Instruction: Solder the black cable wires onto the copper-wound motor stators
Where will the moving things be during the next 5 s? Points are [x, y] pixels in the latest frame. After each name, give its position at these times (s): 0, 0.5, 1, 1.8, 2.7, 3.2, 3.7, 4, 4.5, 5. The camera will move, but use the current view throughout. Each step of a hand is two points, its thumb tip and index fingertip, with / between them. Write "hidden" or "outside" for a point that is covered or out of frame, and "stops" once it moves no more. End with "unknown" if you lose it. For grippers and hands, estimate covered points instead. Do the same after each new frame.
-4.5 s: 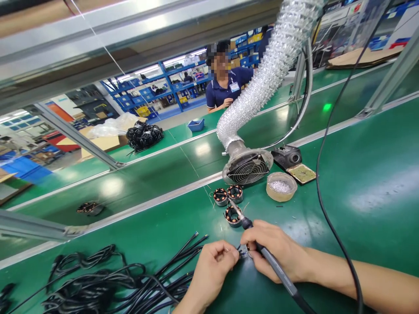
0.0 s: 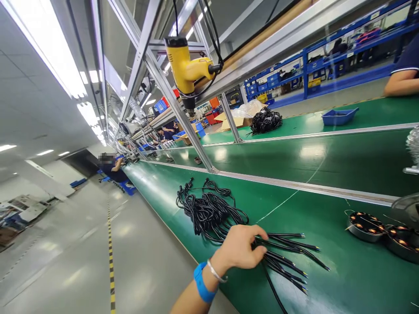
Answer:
black power cable: [308, 253] [308, 253] [324, 278] outside [383, 297] [380, 299] [378, 296] [378, 294] [382, 298] [383, 300]
thin silver solder wire: [288, 199] [227, 142] [293, 188] [358, 174] [342, 175] [347, 178] [348, 175] [347, 177] [347, 173] [344, 174]
left hand: [263, 250]/[266, 237] [190, 220]/[193, 221] [273, 250]/[274, 257] outside [407, 289]/[384, 296] [408, 306]/[388, 310] [417, 297]/[382, 294] [396, 289]/[381, 292] [394, 290]/[384, 295] [399, 292]/[388, 297]

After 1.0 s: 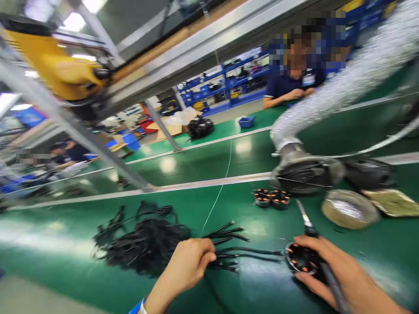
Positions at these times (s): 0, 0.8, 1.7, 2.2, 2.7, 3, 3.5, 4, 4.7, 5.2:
soldering iron with gray handle: hidden [337, 270] [319, 263] [322, 259] [325, 260] [392, 272] [398, 275] [392, 275] [383, 277] [368, 301]
black power cable: [252, 251] [286, 251] [278, 245] [278, 247] [277, 245] [278, 243] [280, 245] stops
thin silver solder wire: [221, 188] [251, 166] [245, 169] stops
left hand: [212, 252]/[215, 258] [296, 246]/[288, 259] [280, 235]/[275, 245] [283, 244]/[278, 254] [285, 236]/[275, 244] [280, 236]/[275, 243] [280, 237]/[277, 244] [282, 237]/[278, 244] stops

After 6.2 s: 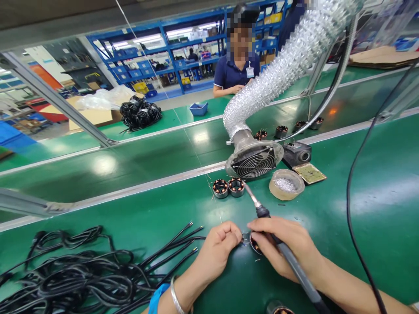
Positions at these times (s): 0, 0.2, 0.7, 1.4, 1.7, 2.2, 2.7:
soldering iron with gray handle: [283, 248] [270, 249] [275, 253] [270, 243] [291, 247] [332, 247] [330, 254]
right hand: [259, 232]/[250, 231] [251, 234]/[240, 239] [256, 240]/[243, 239] [255, 233]/[246, 228] [269, 235]/[257, 224] [293, 240]/[283, 236] [292, 245]/[280, 241]

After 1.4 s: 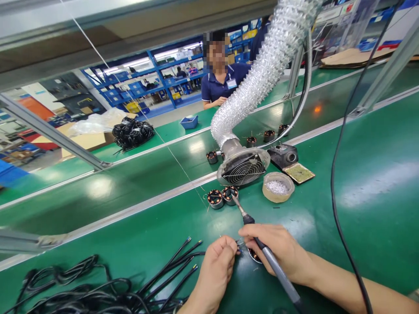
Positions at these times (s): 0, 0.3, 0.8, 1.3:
soldering iron with gray handle: [266, 250] [284, 252] [320, 247] [319, 254]
right hand: [251, 241]/[240, 237] [263, 241]/[249, 233] [285, 244]/[275, 242] [284, 250]/[272, 246]

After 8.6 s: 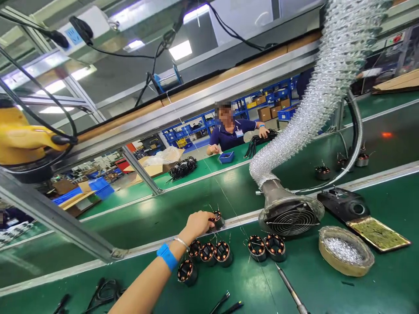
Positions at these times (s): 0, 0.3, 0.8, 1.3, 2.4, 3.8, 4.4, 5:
copper-wound motor stator: [216, 220] [225, 237] stops
thin silver solder wire: [236, 214] [236, 214] [232, 222] [235, 214] [230, 219] [234, 225] stops
left hand: [214, 224]/[214, 219] [213, 233]/[223, 232] outside outside outside outside outside outside

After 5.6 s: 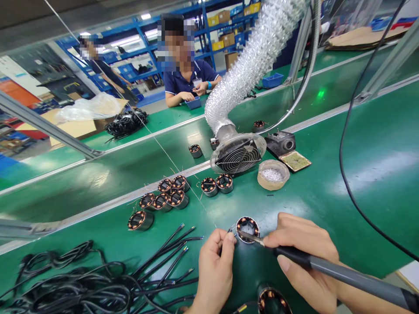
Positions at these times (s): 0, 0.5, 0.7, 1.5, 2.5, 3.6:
soldering iron with gray handle: [318, 263] [313, 274] [322, 273] [343, 238] [264, 244] [257, 236]
black power cable: [230, 233] [230, 232] [230, 233] [230, 232] [229, 235] [220, 238]
right hand: [281, 254]/[265, 253] [280, 262]/[263, 257] [286, 261]/[267, 255] [299, 212]/[293, 199] [250, 230]/[238, 236] [243, 230]/[230, 231]

